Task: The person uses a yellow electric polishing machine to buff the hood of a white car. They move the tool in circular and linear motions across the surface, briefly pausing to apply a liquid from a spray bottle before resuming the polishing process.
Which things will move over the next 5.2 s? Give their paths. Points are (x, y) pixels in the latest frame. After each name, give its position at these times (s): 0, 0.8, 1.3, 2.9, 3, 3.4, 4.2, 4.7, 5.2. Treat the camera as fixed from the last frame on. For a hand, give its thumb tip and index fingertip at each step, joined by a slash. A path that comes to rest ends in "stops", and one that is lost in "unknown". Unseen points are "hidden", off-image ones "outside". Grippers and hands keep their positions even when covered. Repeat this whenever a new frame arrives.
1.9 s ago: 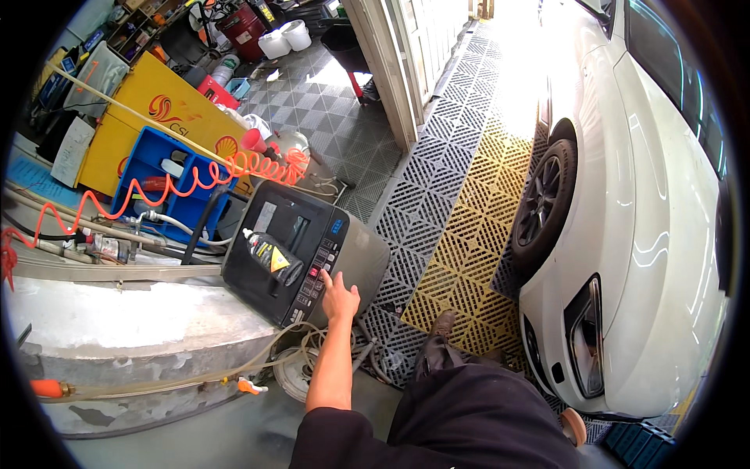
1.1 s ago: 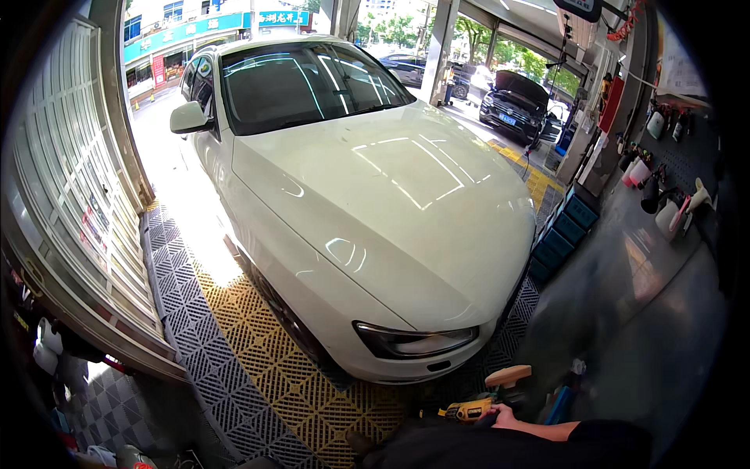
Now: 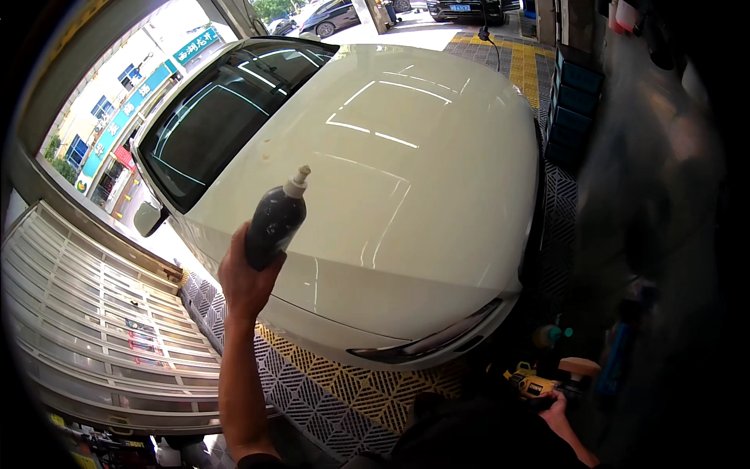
yellow electric polisher: (544, 385) (525, 394) (525, 397) (517, 375) (516, 383) (505, 397) (555, 337) (574, 322) (587, 290)
dark polish bottle with white nozzle: (277, 220) (313, 147) (317, 160) hidden hidden hidden hidden hidden hidden
left hand: (279, 257)/(248, 228) (316, 182)/(299, 158) (305, 188)/(290, 160) outside outside outside (568, 350)/(562, 365) (580, 346)/(572, 346) (586, 343)/(570, 351)
right hand: (553, 387)/(552, 396) (534, 399)/(533, 406) (533, 399)/(532, 405) (531, 369)/(535, 378) (528, 379)/(531, 388) (521, 393)/(524, 403) (556, 355)/(545, 359) (682, 379)/(693, 352) (614, 336)/(625, 301)

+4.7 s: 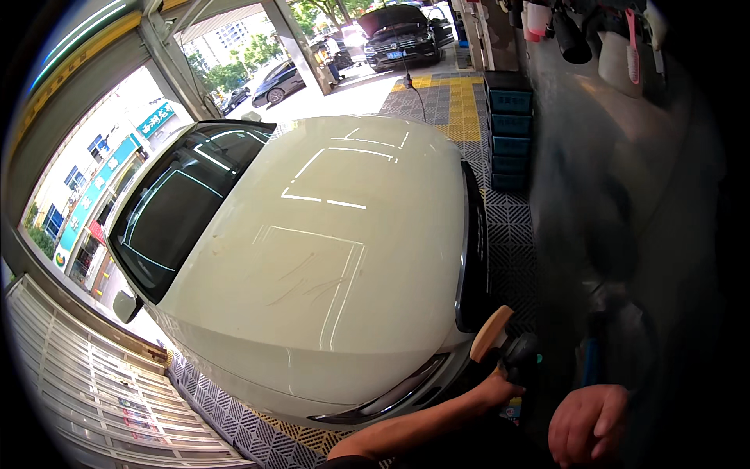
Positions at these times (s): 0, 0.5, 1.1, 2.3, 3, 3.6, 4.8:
yellow electric polisher: (513, 366) (477, 360) (378, 297) (301, 244) (325, 207) (277, 296) (349, 188)
left hand: (523, 388)/(517, 387) (476, 413)/(464, 418) (334, 293)/(327, 311) (256, 270)/(253, 274) (283, 224)/(280, 228) (238, 328)/(236, 333) (303, 213)/(302, 217)
right hand: (587, 456)/(581, 444) (529, 391)/(539, 354) (444, 327)/(455, 325) (362, 249)/(355, 240) (371, 223)/(371, 213) (341, 291)/(330, 280) (409, 196)/(404, 192)

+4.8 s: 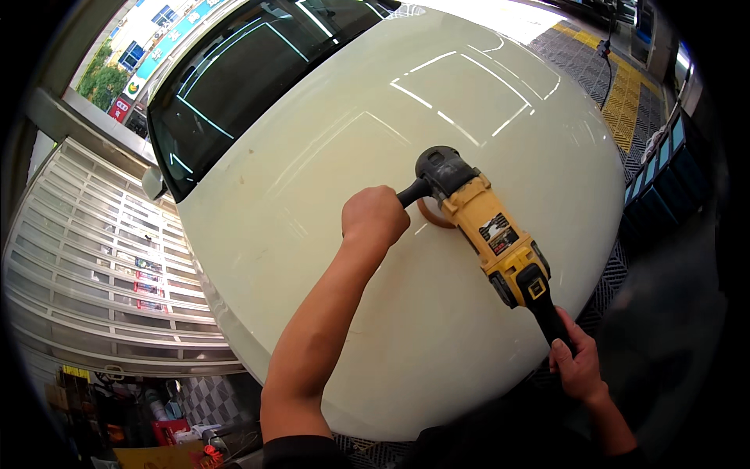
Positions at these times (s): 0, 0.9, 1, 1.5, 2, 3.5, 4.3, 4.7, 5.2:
yellow electric polisher: (486, 232) (419, 330) (436, 297) (368, 287) (396, 329) (337, 288) (317, 308) (333, 379) (471, 287)
left hand: (390, 214)/(387, 216) (332, 327)/(324, 332) (345, 290)/(338, 295) (293, 289)/(288, 292) (319, 329)/(311, 336) (277, 278)/(272, 304) (261, 300)/(259, 319) (275, 377)/(276, 390) (389, 273)/(366, 304)
right hand: (552, 343)/(553, 309) (510, 404)/(508, 369) (518, 389)/(519, 354) (467, 369)/(462, 331) (501, 393)/(493, 360) (442, 353)/(436, 320) (415, 373)/(406, 338) (435, 410)/(420, 383) (553, 361)/(550, 330)

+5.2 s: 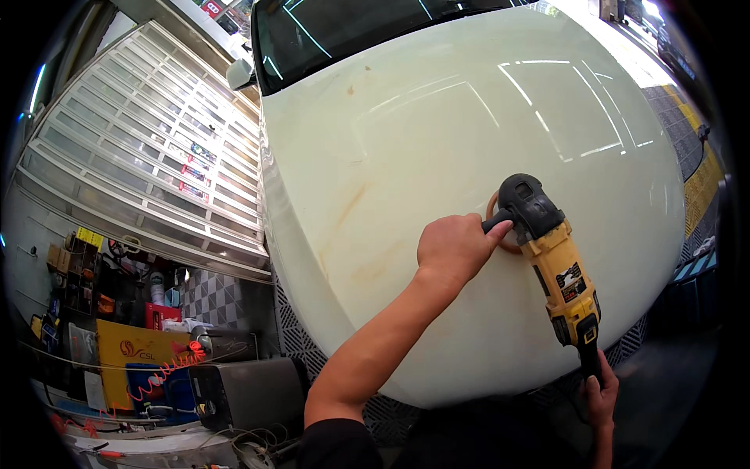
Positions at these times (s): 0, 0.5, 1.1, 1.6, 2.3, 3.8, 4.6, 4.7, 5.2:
yellow electric polisher: (560, 272) (397, 306) (343, 283) (365, 264) (423, 229) (469, 367) (514, 331) (567, 355) (469, 267)
left hand: (503, 226)/(463, 248) (332, 291)/(320, 308) (287, 281)/(279, 299) (311, 255)/(302, 274) (363, 202)/(344, 224) (409, 357)/(387, 367) (456, 295)/(423, 305) (530, 315)/(496, 320) (405, 227)/(375, 246)
right hand: (588, 377)/(593, 348) (489, 374)/(486, 340) (438, 333)/(430, 303) (468, 335)/(463, 301) (499, 332)/(504, 297) (535, 428)/(540, 401) (540, 421)/(552, 393) (561, 439)/(572, 414) (519, 375)/(528, 345)

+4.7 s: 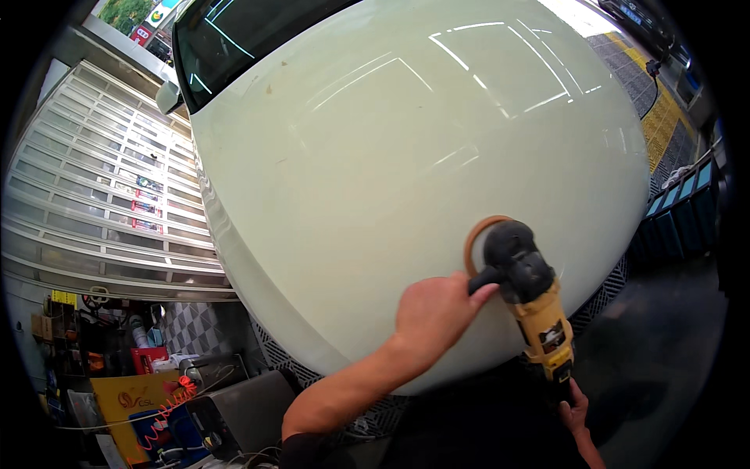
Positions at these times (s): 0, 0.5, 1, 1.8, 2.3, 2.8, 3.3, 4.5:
yellow electric polisher: (541, 317) (405, 248) (369, 158) (399, 170) (476, 312) (495, 328) (556, 349) (571, 348)
left hand: (485, 286)/(448, 298) (328, 219)/(305, 246) (301, 144)/(284, 174) (323, 150)/(302, 180) (401, 291)/(374, 308) (430, 315)/(396, 324) (521, 327)/(490, 330) (526, 338)/(498, 347)
right hand: (559, 401)/(565, 373) (489, 350)/(492, 317) (465, 249)/(466, 219) (490, 272)/(490, 238) (538, 387)/(539, 357) (541, 396)/(541, 369) (565, 421)/(559, 401) (586, 405)/(579, 400)

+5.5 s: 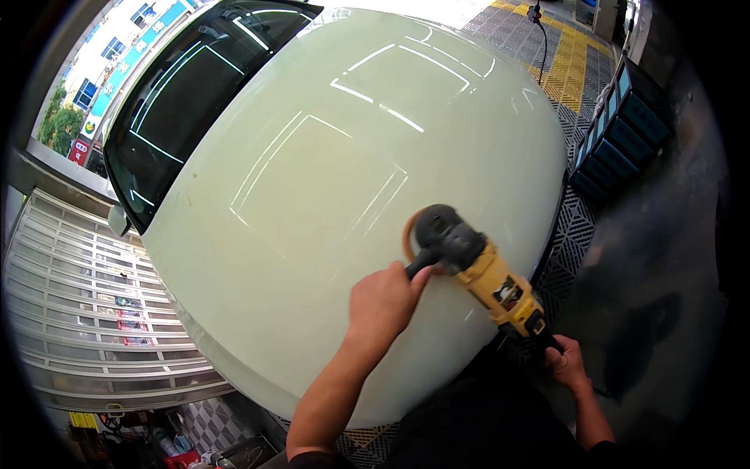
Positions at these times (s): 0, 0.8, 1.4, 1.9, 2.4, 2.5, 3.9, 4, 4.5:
yellow electric polisher: (492, 281) (258, 238) (423, 160) (446, 96) (196, 231) (194, 231) (166, 219) (169, 210) (267, 74)
left hand: (427, 271)/(398, 288) (216, 277)/(211, 282) (324, 168)/(318, 170) (363, 104)/(365, 106) (178, 286)/(179, 287) (177, 285)/(177, 286) (157, 269)/(158, 269) (157, 260)/(158, 261) (231, 114)/(232, 113)
right hand: (547, 349)/(543, 350) (340, 269)/(356, 264) (502, 249)/(497, 222) (540, 147)/(529, 138) (240, 221)/(241, 209) (241, 220)/(243, 208) (193, 202)/(198, 196) (194, 192)/(202, 187) (316, 51)/(331, 50)

